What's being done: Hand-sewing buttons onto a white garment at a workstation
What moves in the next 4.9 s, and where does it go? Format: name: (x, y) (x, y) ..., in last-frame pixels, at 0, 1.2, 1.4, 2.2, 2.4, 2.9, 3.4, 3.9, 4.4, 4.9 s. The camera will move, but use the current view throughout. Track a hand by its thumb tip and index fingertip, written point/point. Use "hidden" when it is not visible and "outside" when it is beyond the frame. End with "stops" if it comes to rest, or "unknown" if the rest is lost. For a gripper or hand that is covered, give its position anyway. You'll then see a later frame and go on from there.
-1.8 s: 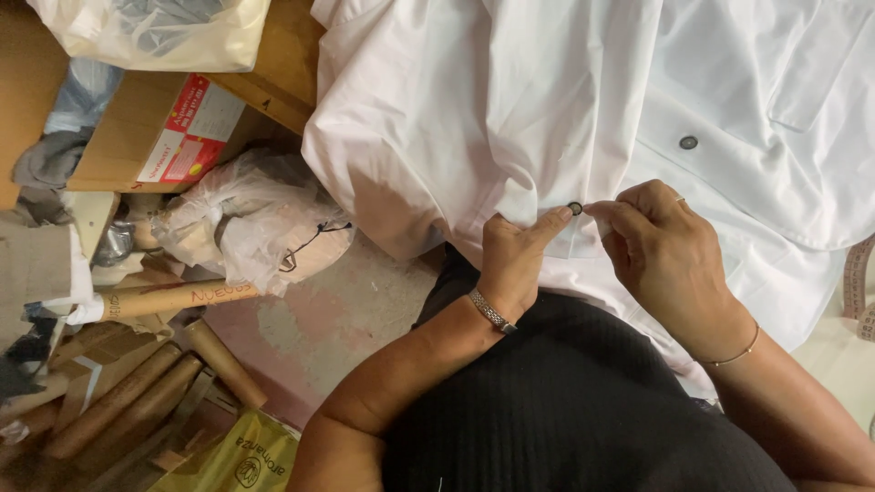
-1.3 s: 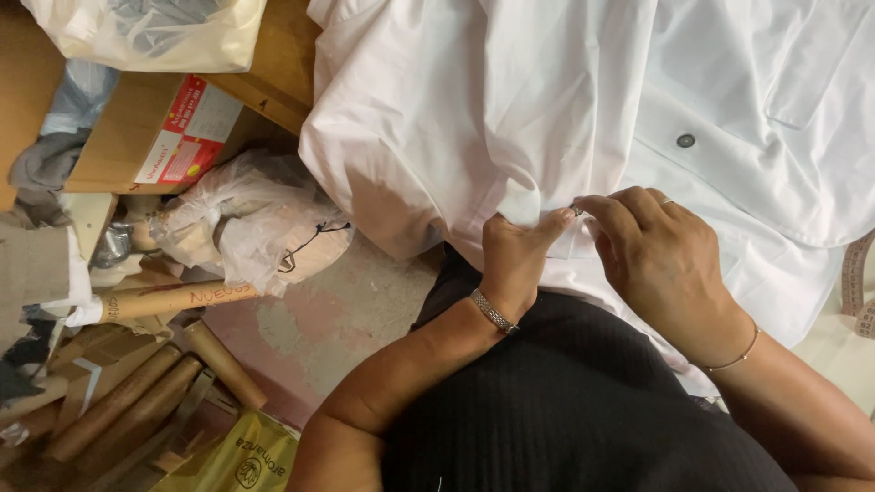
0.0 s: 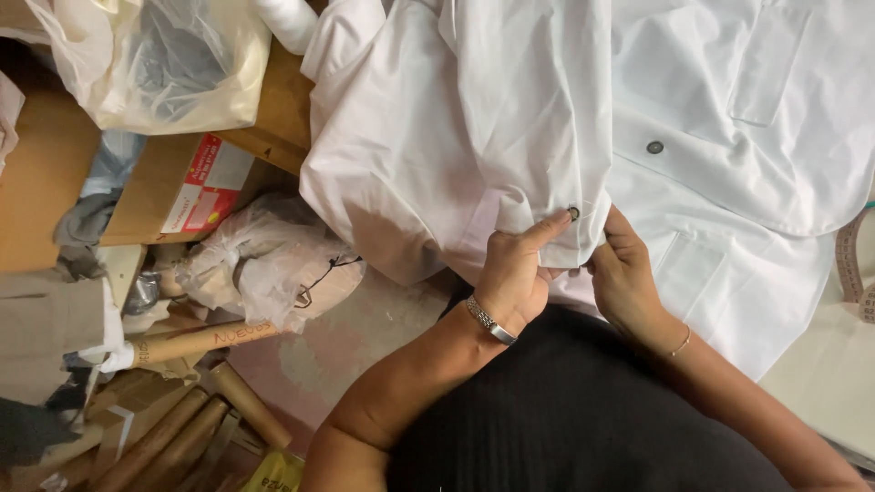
small dark button: (573, 213) (561, 216) (565, 212) (561, 224) (560, 226) (574, 216) (584, 212) (582, 207) (603, 216) (590, 219)
left hand: (574, 209)/(561, 206) (566, 210)/(552, 198) (569, 206)/(557, 198) (566, 220)/(555, 214) (559, 226)/(549, 218) (576, 214)/(563, 198) (580, 209)/(573, 212) (578, 204)/(566, 207) (602, 221)/(584, 202) (587, 221)/(564, 220)
right hand: (591, 226)/(578, 208) (572, 212)/(562, 217) (603, 233)/(596, 235) (593, 220)/(580, 223) (600, 209)/(594, 208) (571, 232)/(571, 216) (672, 214)/(672, 216) (785, 266)/(789, 268) (608, 269)/(598, 260) (584, 233)/(592, 232)

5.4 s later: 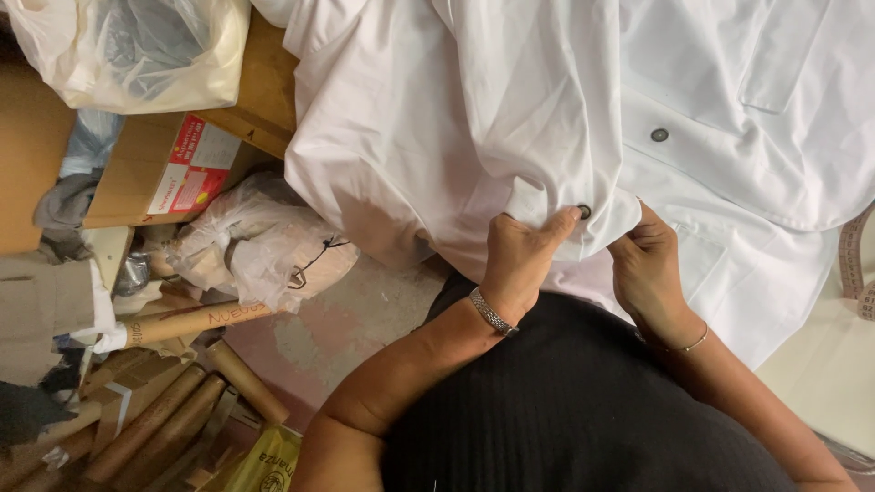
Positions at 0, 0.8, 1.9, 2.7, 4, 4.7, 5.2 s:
small dark button: (584, 212) (579, 209) (563, 216) (561, 216) (568, 203) (569, 217) (586, 220)
left hand: (580, 216)/(557, 230) (581, 211)/(569, 198) (559, 222)/(556, 212) (560, 227)/(557, 227) (568, 209)/(553, 202) (572, 221)/(560, 215) (586, 223)/(573, 218)
right hand: (590, 215)/(589, 209) (599, 226)/(617, 205) (764, 151)/(728, 155) (590, 197)/(580, 201) (569, 289)/(565, 279) (594, 192)/(572, 172) (595, 215)/(582, 199)

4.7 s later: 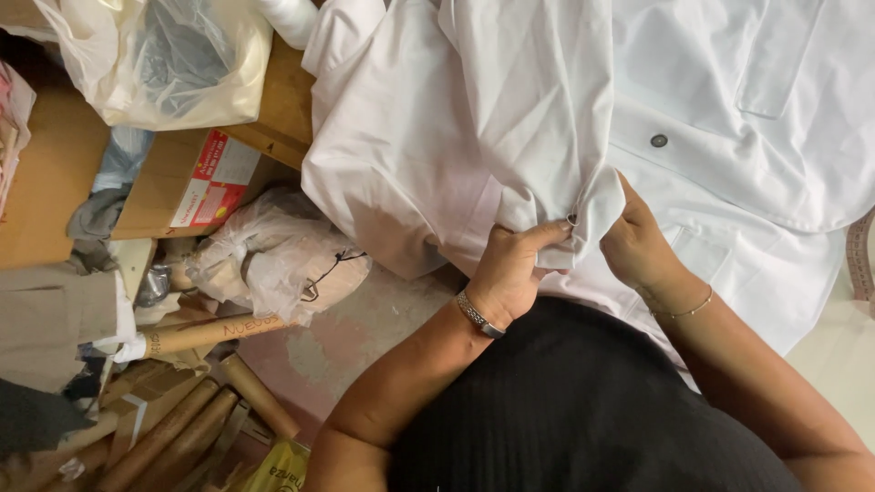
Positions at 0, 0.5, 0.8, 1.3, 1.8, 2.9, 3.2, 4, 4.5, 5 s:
sewing needle with white thread: hidden hidden hidden (798, 184) (853, 222) hidden hidden hidden hidden hidden
small dark button: (571, 219) (587, 220) (589, 219) (595, 220) (596, 220) (598, 220) (596, 217) (576, 218) (588, 213) (579, 212)
left hand: (574, 222)/(563, 217) (587, 223)/(575, 219) (591, 222)/(579, 217) (593, 229)/(593, 218) (597, 234)/(592, 229) (599, 235)/(593, 226) (598, 230)/(586, 240) (583, 226)/(569, 228) (585, 215)/(566, 194) (579, 219)/(564, 201)
right hand: (596, 196)/(574, 177) (597, 217)/(584, 202) (592, 227)/(583, 215) (776, 206)/(782, 215) (845, 239)/(843, 243) (781, 261)/(776, 269) (672, 271)/(664, 270) (594, 248)/(587, 256) (593, 260)/(587, 262) (586, 226)/(586, 234)

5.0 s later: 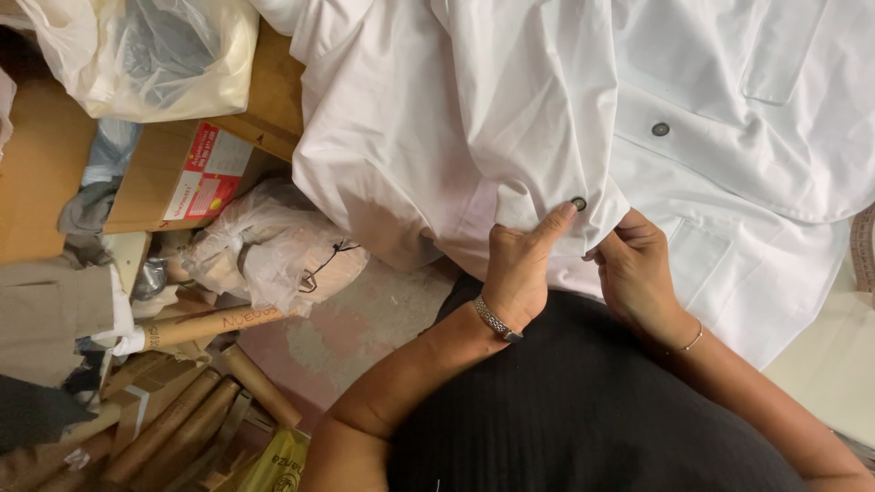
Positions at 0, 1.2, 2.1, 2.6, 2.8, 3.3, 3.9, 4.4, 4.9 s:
right hand: (586, 217)/(585, 225) (601, 208)/(594, 218) (618, 203)/(618, 224) (603, 208)/(606, 220) (603, 220)/(631, 219) (596, 209)/(628, 212) (613, 222)/(647, 223) stops

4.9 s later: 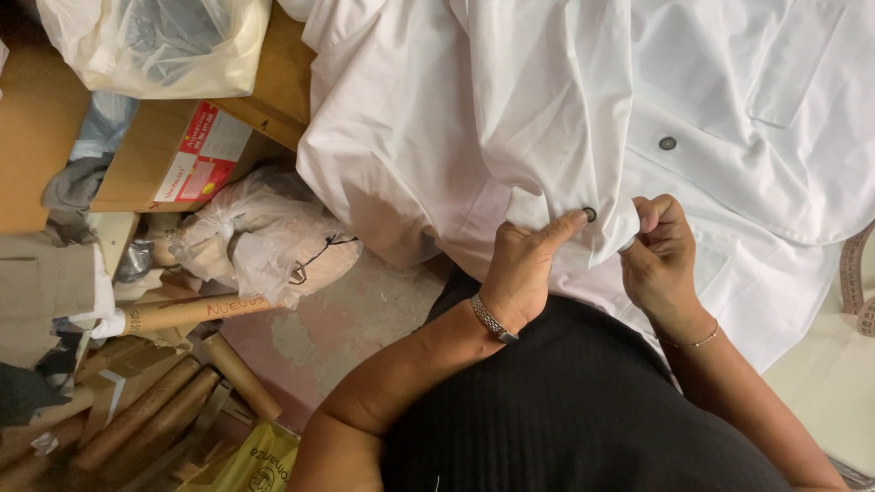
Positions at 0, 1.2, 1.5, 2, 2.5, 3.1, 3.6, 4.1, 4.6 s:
sewing needle with white thread: hidden hidden hidden hidden hidden hidden hidden (601, 213) (573, 217)
small dark button: (589, 215) (589, 212) (592, 215) (591, 214) (595, 220) (575, 209) (575, 217) (568, 219) (567, 220)
left hand: (587, 218)/(581, 206) (591, 211)/(584, 199) (595, 216)/(587, 202) (591, 216)/(585, 206) (596, 223)/(589, 211) (572, 213)/(569, 228) (572, 222)/(568, 234) (561, 227)/(560, 221) (561, 233)/(557, 233)
right hand: (614, 231)/(647, 234) (613, 221)/(640, 215) (613, 220)/(639, 218) (613, 222)/(654, 229) (613, 215)/(653, 224) (648, 215)/(651, 199) (744, 176)/(728, 182) (637, 194)/(619, 198) (604, 209)/(593, 207)

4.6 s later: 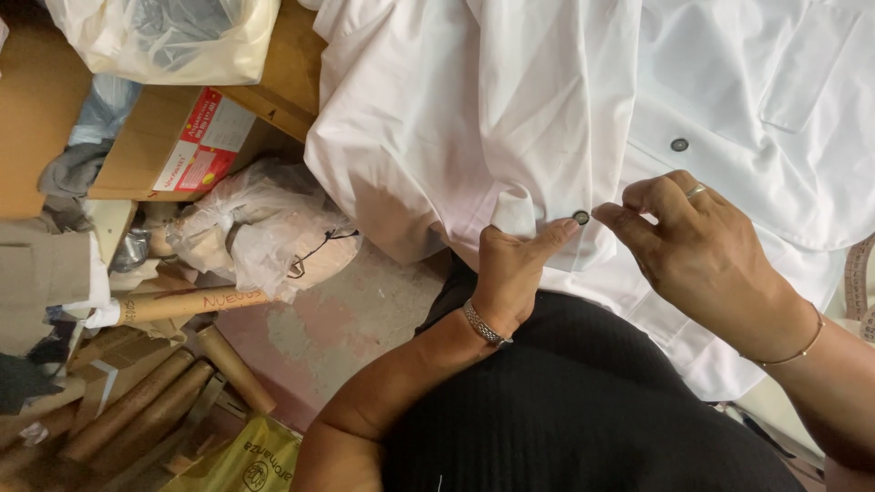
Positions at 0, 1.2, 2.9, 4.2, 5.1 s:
white jacket: (580, 139) (604, 135) (616, 131) (623, 137) (624, 137)
sewing needle with white thread: (589, 215) hidden hidden (663, 228) (662, 223)
small dark button: (581, 217) (604, 210) hidden hidden hidden
left hand: (575, 231)/(571, 230) (557, 229)/(559, 204) (619, 203)/(619, 195) (631, 239)/(633, 224) (635, 243)/(636, 227)
right hand: (621, 207)/(611, 204) (630, 243)/(626, 232) unknown

